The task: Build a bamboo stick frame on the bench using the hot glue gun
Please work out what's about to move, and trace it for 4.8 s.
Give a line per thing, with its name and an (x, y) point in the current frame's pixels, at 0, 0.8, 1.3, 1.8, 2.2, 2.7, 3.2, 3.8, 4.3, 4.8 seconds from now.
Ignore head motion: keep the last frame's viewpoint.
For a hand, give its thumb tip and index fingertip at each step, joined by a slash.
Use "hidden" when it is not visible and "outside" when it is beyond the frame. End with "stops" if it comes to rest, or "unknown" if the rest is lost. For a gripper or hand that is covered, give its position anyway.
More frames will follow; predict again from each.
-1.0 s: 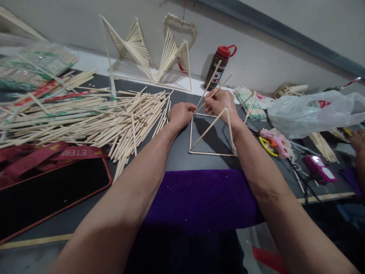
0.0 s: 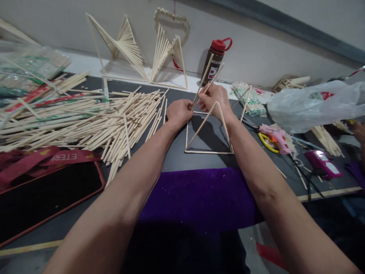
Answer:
right hand: (196, 92)/(199, 96) (195, 93)/(198, 97) (194, 93)/(197, 96) (197, 95)/(199, 96) (200, 90)/(201, 96) (209, 80)/(208, 85) (217, 63)/(216, 67) (233, 40)/(227, 55) outside unknown

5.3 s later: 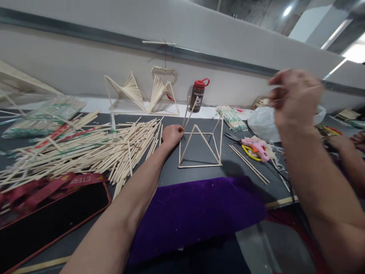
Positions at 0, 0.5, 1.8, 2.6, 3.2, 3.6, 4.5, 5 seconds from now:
bamboo stick: (190, 113) (191, 113) (191, 113) (191, 114) (191, 114) (190, 113) (192, 114) (197, 119)
right hand: (287, 75)/(272, 79) (201, 102)/(201, 102) (194, 114)/(190, 106) (202, 93)/(205, 95) (285, 38)/(270, 38) unknown

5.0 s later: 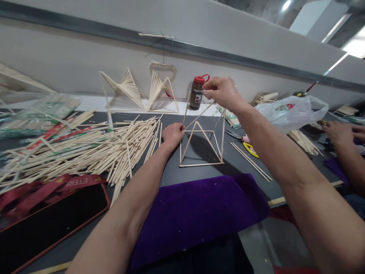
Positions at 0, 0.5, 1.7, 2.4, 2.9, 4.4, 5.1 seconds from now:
left hand: (185, 130)/(183, 131) (184, 129)/(182, 130) (190, 113)/(192, 113) (205, 107)/(208, 105) (211, 106)/(212, 104) (213, 109)/(215, 105) (212, 109)/(214, 104)
right hand: (206, 95)/(203, 93) (215, 98)/(213, 99) (209, 99)/(208, 98) (210, 100)/(208, 102) (212, 103)/(211, 104) (209, 105)/(213, 104) (213, 99)/(217, 101)

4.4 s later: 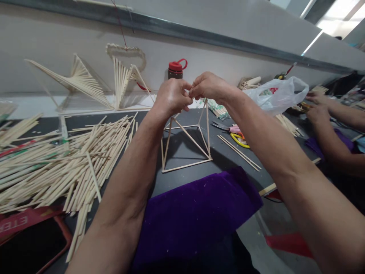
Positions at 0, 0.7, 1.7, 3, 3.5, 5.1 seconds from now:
bamboo stick: (179, 113) (180, 112) (180, 115) (186, 116) (185, 115) (181, 114)
left hand: (193, 102)/(195, 96) (193, 102)/(195, 95) (195, 104)/(199, 100) (201, 107)/(200, 106) (202, 107)/(200, 105) (194, 103)/(192, 102)
right hand: (188, 97)/(192, 96) (192, 89)/(196, 91) (205, 99)/(204, 100) (203, 98)/(200, 101) (201, 99)/(200, 102) (242, 108)/(238, 108)

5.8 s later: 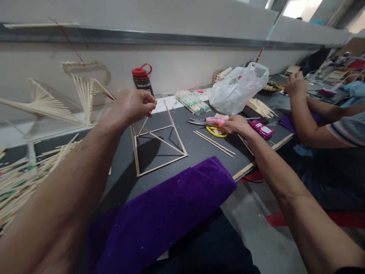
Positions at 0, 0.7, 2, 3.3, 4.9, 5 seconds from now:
pink hot glue gun: (220, 118) (224, 105) (173, 97) (165, 105) (219, 126) (217, 127)
left hand: (154, 107)/(155, 106) (150, 106)/(152, 106) (148, 108)/(152, 109) (148, 111)/(152, 113) (155, 111)/(155, 113) (154, 111)/(156, 114)

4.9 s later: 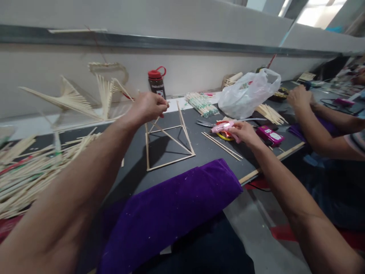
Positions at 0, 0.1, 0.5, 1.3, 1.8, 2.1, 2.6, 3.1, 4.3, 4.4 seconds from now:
pink hot glue gun: (228, 128) (226, 129) (215, 133) stops

